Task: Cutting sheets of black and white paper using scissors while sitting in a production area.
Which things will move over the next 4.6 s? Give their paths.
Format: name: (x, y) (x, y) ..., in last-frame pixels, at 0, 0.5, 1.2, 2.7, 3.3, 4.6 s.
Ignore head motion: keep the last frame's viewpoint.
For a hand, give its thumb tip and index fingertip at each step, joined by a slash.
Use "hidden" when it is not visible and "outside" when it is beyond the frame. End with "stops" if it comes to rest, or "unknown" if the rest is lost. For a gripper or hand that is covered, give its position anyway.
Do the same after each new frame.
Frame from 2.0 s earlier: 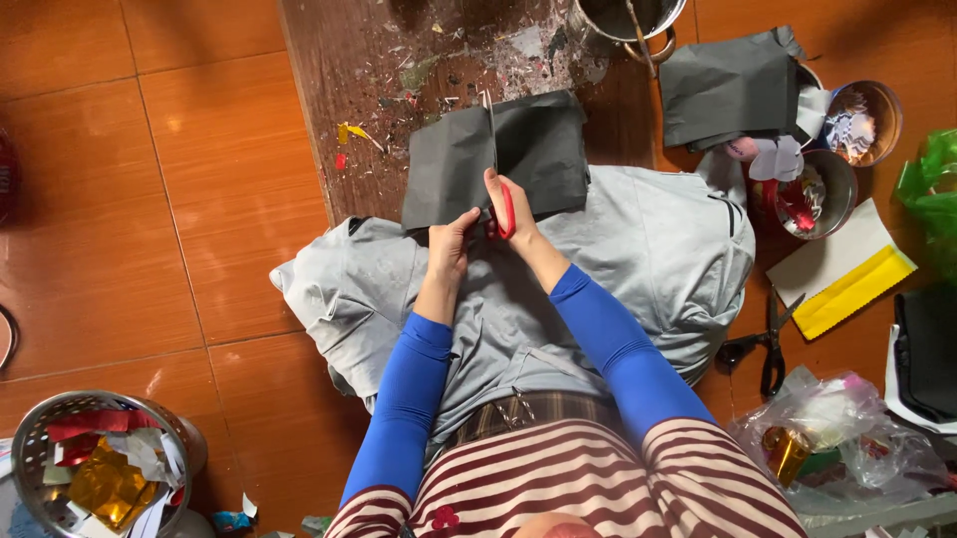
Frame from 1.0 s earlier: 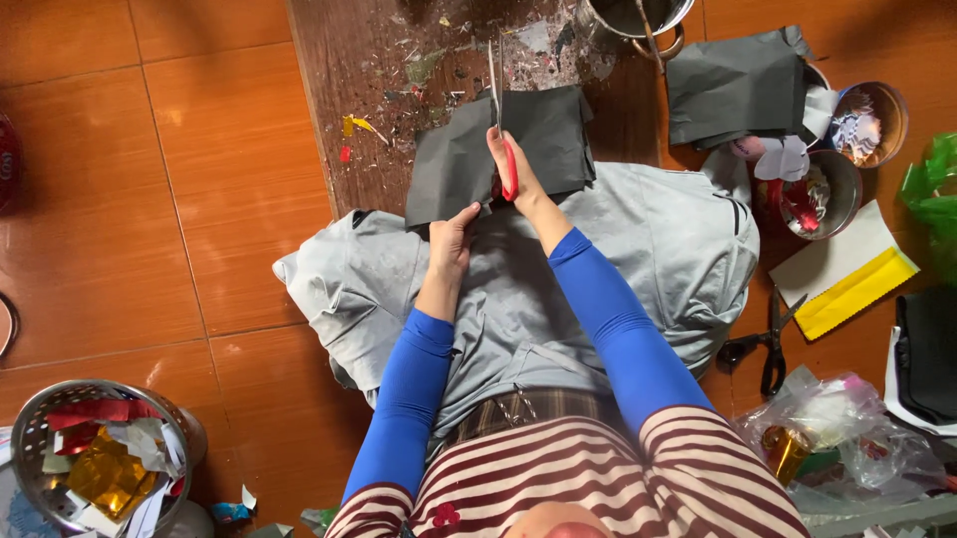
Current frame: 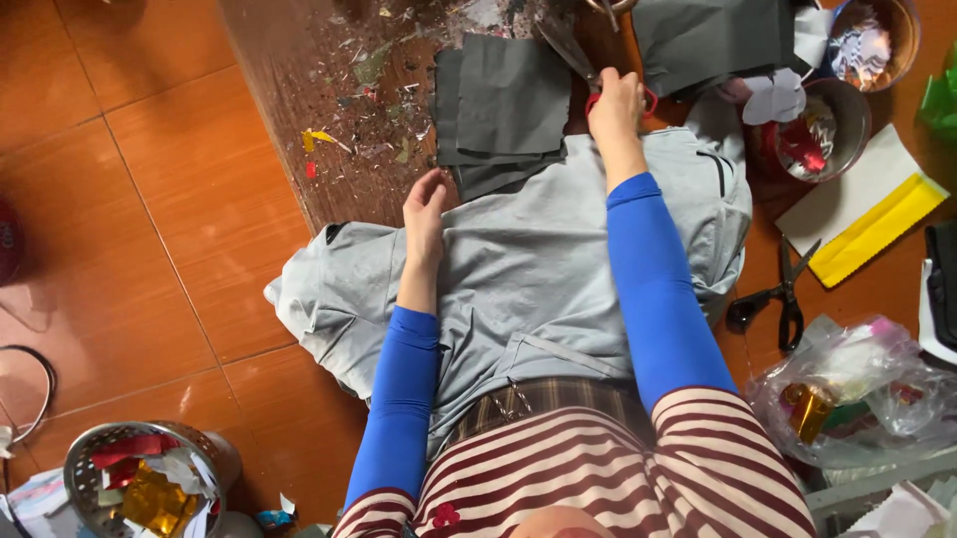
red-handled scissors: (588, 73) (612, 82) (609, 119) stops
black paper sheets: (504, 108) (504, 108) (498, 115) (500, 150) (482, 136) (482, 114)
left hand: (444, 185)/(443, 169) (457, 182)/(447, 153) (470, 193)/(467, 174) (482, 156)/(465, 142) (467, 176)/(456, 170) (476, 171)/(475, 170)
right hand: (601, 95)/(601, 79) (616, 98)/(618, 78) (548, 82)/(553, 67) (584, 121)/(574, 103) (590, 111)/(601, 99) (540, 117)/(554, 75)

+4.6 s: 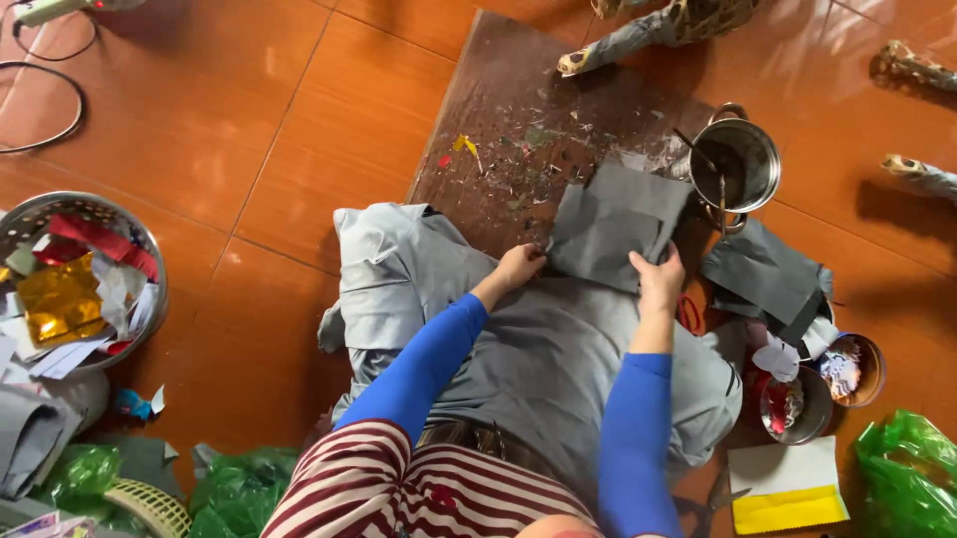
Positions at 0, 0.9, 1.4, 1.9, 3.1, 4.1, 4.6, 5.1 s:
black paper sheets: (613, 227) (824, 268) (942, 291) (682, 336) stops
left hand: (547, 259)/(544, 257) (531, 286)/(517, 277) (536, 288)/(524, 282) (527, 303)/(530, 278) (427, 270)/(432, 255) (314, 305)/(293, 286) unknown

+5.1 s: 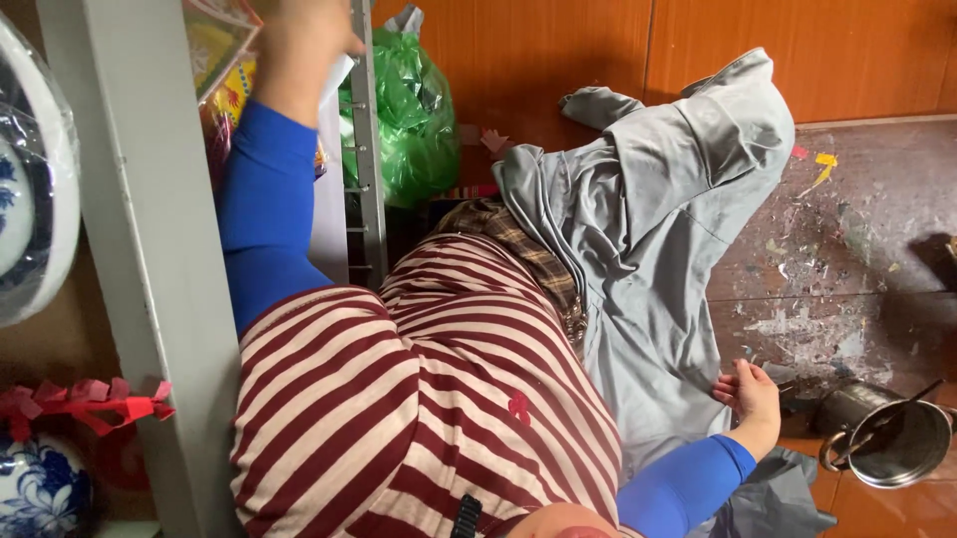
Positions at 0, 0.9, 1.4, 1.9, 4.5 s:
large stack of white and green paper: (330, 187) (330, 187) (330, 187) (399, 93) (954, 534)
left hand: (356, 38)/(335, 8) (379, 32)/(369, 38) unknown
right hand: (739, 357)/(732, 361) (742, 355)/(735, 358) (797, 312)/(796, 308) (540, 159)/(531, 132) (846, 388)/(856, 381)

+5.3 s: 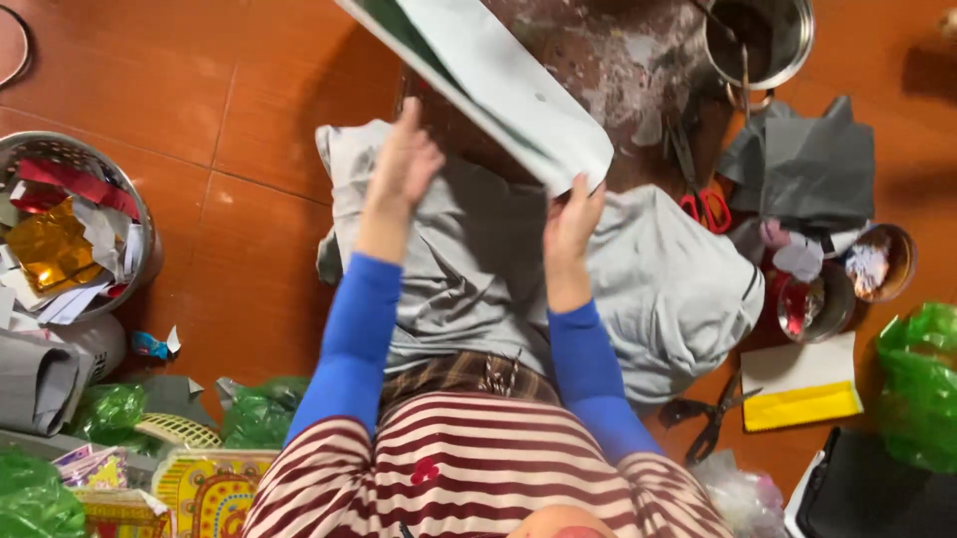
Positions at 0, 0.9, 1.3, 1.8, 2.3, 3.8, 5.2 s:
large stack of white and green paper: (486, 78) (507, 128) (512, 145) (522, 158) (519, 161) (509, 112) (490, 110)
left hand: (410, 106)/(424, 111) (447, 93)/(448, 79) (452, 99)/(453, 80) (450, 102)/(451, 86) (451, 103)/(454, 88) (463, 92)/(466, 84) (463, 129)/(448, 97)
right hand: (584, 177)/(593, 162) (643, 485)/(557, 480) (527, 221)/(536, 212) (533, 214)/(542, 210) (529, 227)/(531, 221) (523, 228)/(530, 227) (594, 203)/(596, 211)

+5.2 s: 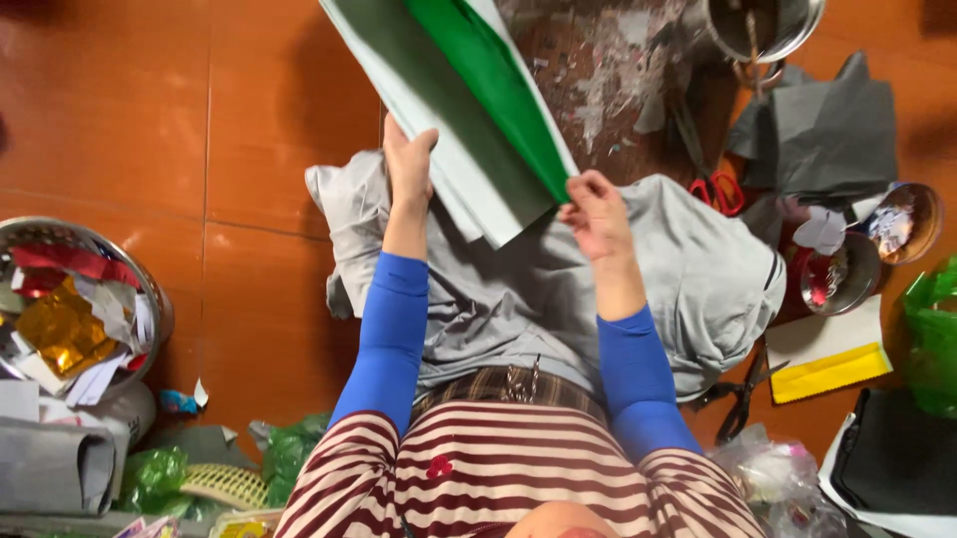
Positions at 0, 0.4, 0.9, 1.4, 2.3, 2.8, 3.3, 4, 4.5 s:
large stack of white and green paper: (456, 105) (506, 83) (509, 87) (504, 94) (497, 101) (497, 101) (497, 101) (527, 82) (513, 92)
loosely folded white and green paper: hidden hidden hidden hidden (652, 104) (222, 201) (246, 211) stops
metal glue pot with sticks: (760, 21) (760, 21) (760, 21) (760, 21) (760, 21) (760, 21) (779, 17) (802, 11) (880, 39)
left hand: (433, 129)/(412, 99) (433, 141)/(394, 96) (432, 146)/(398, 125) (479, 229)/(432, 178) (450, 218)/(446, 193) (209, 316)/(199, 285) (235, 250)/(227, 242) (383, 157)/(359, 140) (387, 165)/(364, 146)
right hand: (578, 180)/(582, 187) (595, 183)/(597, 165) (557, 176)/(552, 175) (566, 127)/(560, 121) (744, 193)/(725, 194) (409, 289)/(386, 259) (715, 67)/(704, 61) (815, 54)/(796, 52) (819, 79)/(814, 65)

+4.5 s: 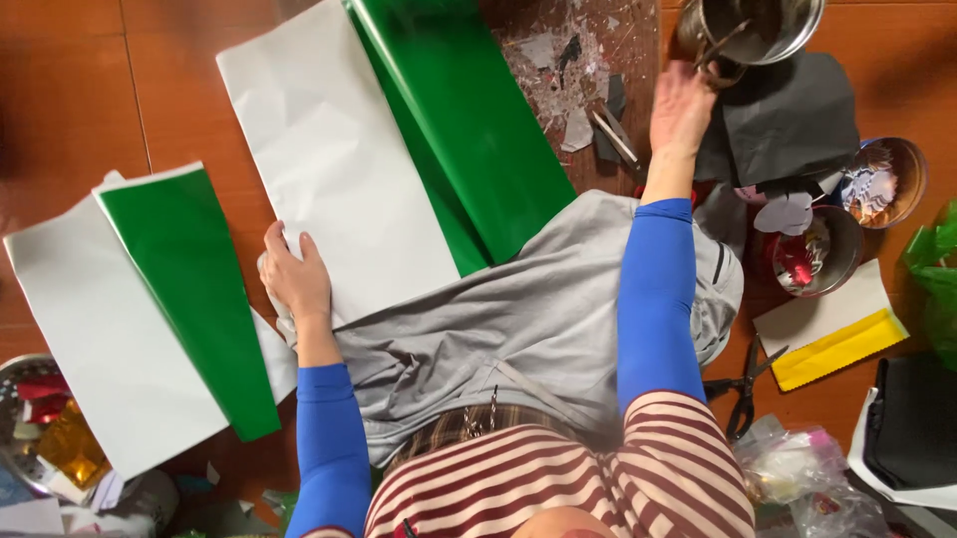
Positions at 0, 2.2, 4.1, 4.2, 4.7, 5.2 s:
large stack of white and green paper: (396, 149) (451, 112) (456, 135) (455, 146) (459, 186) (465, 188)
metal glue pot with sticks: (751, 22) (740, 49) (740, 49) (740, 49) hidden hidden
left hand: (304, 237)/(278, 224) (524, 237)/(525, 232) (503, 206)/(496, 173) (501, 209)/(488, 179) (492, 230)/(500, 189) (389, 245)/(346, 190)
right hand: (706, 69)/(699, 57) (491, 31)/(507, 33) unknown

